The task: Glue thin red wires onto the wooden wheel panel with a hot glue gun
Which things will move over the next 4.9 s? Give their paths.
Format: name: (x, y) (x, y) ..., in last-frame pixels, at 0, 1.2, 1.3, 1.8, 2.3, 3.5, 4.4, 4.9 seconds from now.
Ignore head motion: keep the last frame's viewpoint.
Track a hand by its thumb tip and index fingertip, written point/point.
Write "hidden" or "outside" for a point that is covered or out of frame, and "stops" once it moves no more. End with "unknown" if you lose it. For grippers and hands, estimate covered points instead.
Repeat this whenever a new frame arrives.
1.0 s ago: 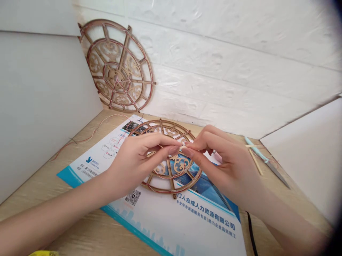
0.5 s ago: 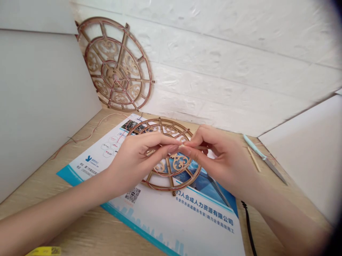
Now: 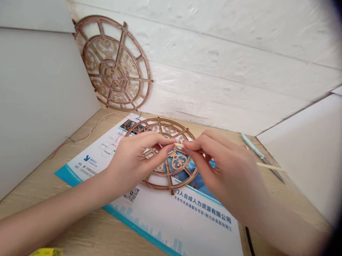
thin wooden skewer: (181, 146) (258, 110) (289, 95) (228, 70) (242, 64) (264, 63) (250, 81) (252, 72)
left hand: (171, 145)/(178, 144) (179, 117)/(185, 122) (188, 102)/(192, 109) (206, 82)/(214, 86) (228, 68)/(232, 73) (246, 64)/(251, 78) (236, 67)/(236, 79) (230, 65)/(228, 84)
right hand: (192, 148)/(188, 155) (200, 116)/(187, 121) (210, 100)/(196, 105) (251, 73)/(231, 80) (273, 62)/(253, 67) (296, 62)/(281, 72) (262, 77)/(263, 103) (267, 76)/(258, 85)

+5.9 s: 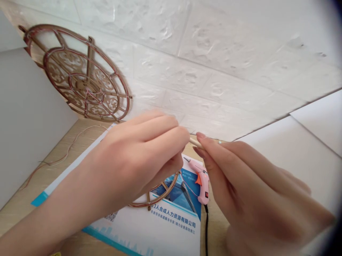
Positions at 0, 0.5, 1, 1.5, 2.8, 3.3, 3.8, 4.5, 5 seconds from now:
thin wooden skewer: (195, 142) (203, 146) (200, 146) (205, 148) (198, 178) (196, 181) (197, 173) (201, 166) (182, 132)
left hand: (178, 142)/(179, 155) (185, 144)/(190, 152) (174, 143)/(182, 155) (183, 143)/(196, 152) unknown
right hand: (212, 155)/(197, 142) (220, 157)/(199, 150) (213, 154)/(195, 152) (219, 155)/(198, 153) (209, 179)/(194, 180) (202, 179)/(194, 182) (214, 177)/(198, 177) (213, 172)/(194, 163) (188, 138)/(174, 135)

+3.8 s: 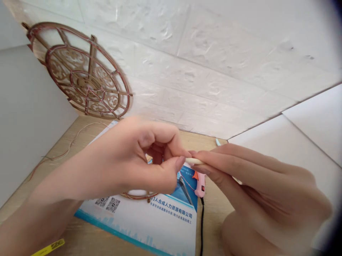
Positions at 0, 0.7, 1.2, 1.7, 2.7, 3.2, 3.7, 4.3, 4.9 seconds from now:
thin wooden skewer: (193, 161) (196, 154) (180, 126) (179, 121) (177, 127) (179, 129) (178, 128) (178, 125) (177, 124)
left hand: (182, 166)/(174, 174) (186, 162)/(177, 166) (181, 127)/(168, 135) (171, 119)/(171, 125) (171, 120)/(162, 134) (172, 122)/(165, 137) (171, 125)/(167, 137) (172, 119)/(167, 130) (170, 122)/(167, 132)
right hand: (208, 164)/(194, 165) (207, 160)/(190, 152) (186, 133)/(173, 129) (181, 125)/(173, 126) (182, 131)/(174, 127) (185, 134)/(174, 131) (187, 132)/(174, 127) (181, 128)/(171, 124) (183, 126)/(174, 122)

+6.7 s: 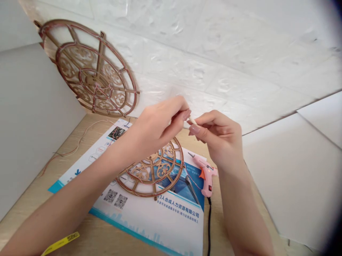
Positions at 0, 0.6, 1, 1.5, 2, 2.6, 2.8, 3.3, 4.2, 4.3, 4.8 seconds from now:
thin wooden skewer: (193, 122) (195, 118) (193, 117) (190, 116) (185, 122) (188, 119) (188, 118) (185, 117) (189, 117) stops
left hand: (184, 113)/(183, 124) (182, 113)/(166, 128) (161, 122)/(163, 126) (171, 121)/(172, 119) (185, 120)/(180, 130) (183, 119)/(184, 119) (182, 116)/(185, 120) (175, 114)/(175, 123) (182, 113)/(183, 121) stops
right hand: (188, 127)/(193, 128) (197, 119)/(189, 127) (195, 119)/(187, 125) (190, 119)/(184, 124) (184, 125)/(184, 130) (188, 121)/(184, 131) (190, 120)/(185, 132) (187, 120)/(182, 133) (188, 122)/(186, 127) (188, 122)/(186, 127) (189, 122)/(183, 125)

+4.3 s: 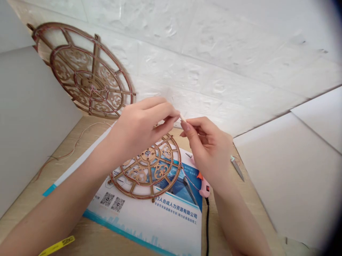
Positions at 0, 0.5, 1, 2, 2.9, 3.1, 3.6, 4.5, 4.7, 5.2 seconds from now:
thin wooden skewer: (183, 119) (183, 118) (190, 139) (203, 119) (198, 130) (196, 129) (190, 126) (181, 130) (181, 130) (193, 125)
left hand: (175, 115)/(177, 123) (173, 115)/(177, 121) (172, 110)/(175, 113) (189, 128)/(201, 125) (185, 124)/(193, 127) (183, 123)/(189, 128) (180, 121)/(183, 123) (171, 127)/(174, 129) (171, 127)/(174, 129) (170, 117)/(173, 120)
right hand: (183, 124)/(180, 129) (183, 123)/(177, 126) (188, 119)/(186, 126) (218, 105)/(232, 87) (192, 132)/(177, 135) (191, 132)/(179, 140) (183, 127)/(177, 142) (176, 131)/(181, 147) (176, 131)/(180, 147) (186, 126)/(182, 139)

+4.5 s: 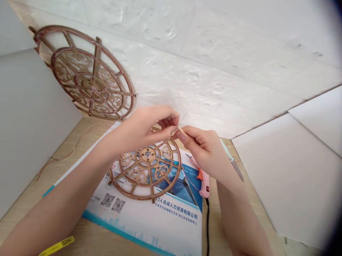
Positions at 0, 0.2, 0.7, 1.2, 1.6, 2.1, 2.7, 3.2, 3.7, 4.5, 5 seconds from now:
thin wooden skewer: (182, 131) (181, 131) (193, 126) (188, 124) (187, 125) (188, 130) (187, 129) (187, 124) (189, 123) (189, 125) (193, 119)
left hand: (171, 128)/(175, 130) (171, 128)/(174, 130) (170, 118)/(173, 121) (182, 118)/(186, 124) (182, 120)/(184, 126) (183, 125)/(185, 131) (180, 124)/(183, 134) (179, 119)/(182, 127) (181, 118)/(185, 131) (184, 122)/(189, 130) (184, 118)/(188, 125)
right hand: (176, 132)/(181, 147) (176, 132)/(181, 148) (186, 126)/(182, 140) (180, 127)/(174, 135) (181, 128)/(178, 139) (182, 132)/(181, 143) (184, 131)/(180, 141) (181, 128)/(176, 131) (184, 125)/(177, 126) (191, 124)/(180, 123) (197, 120)/(186, 113)

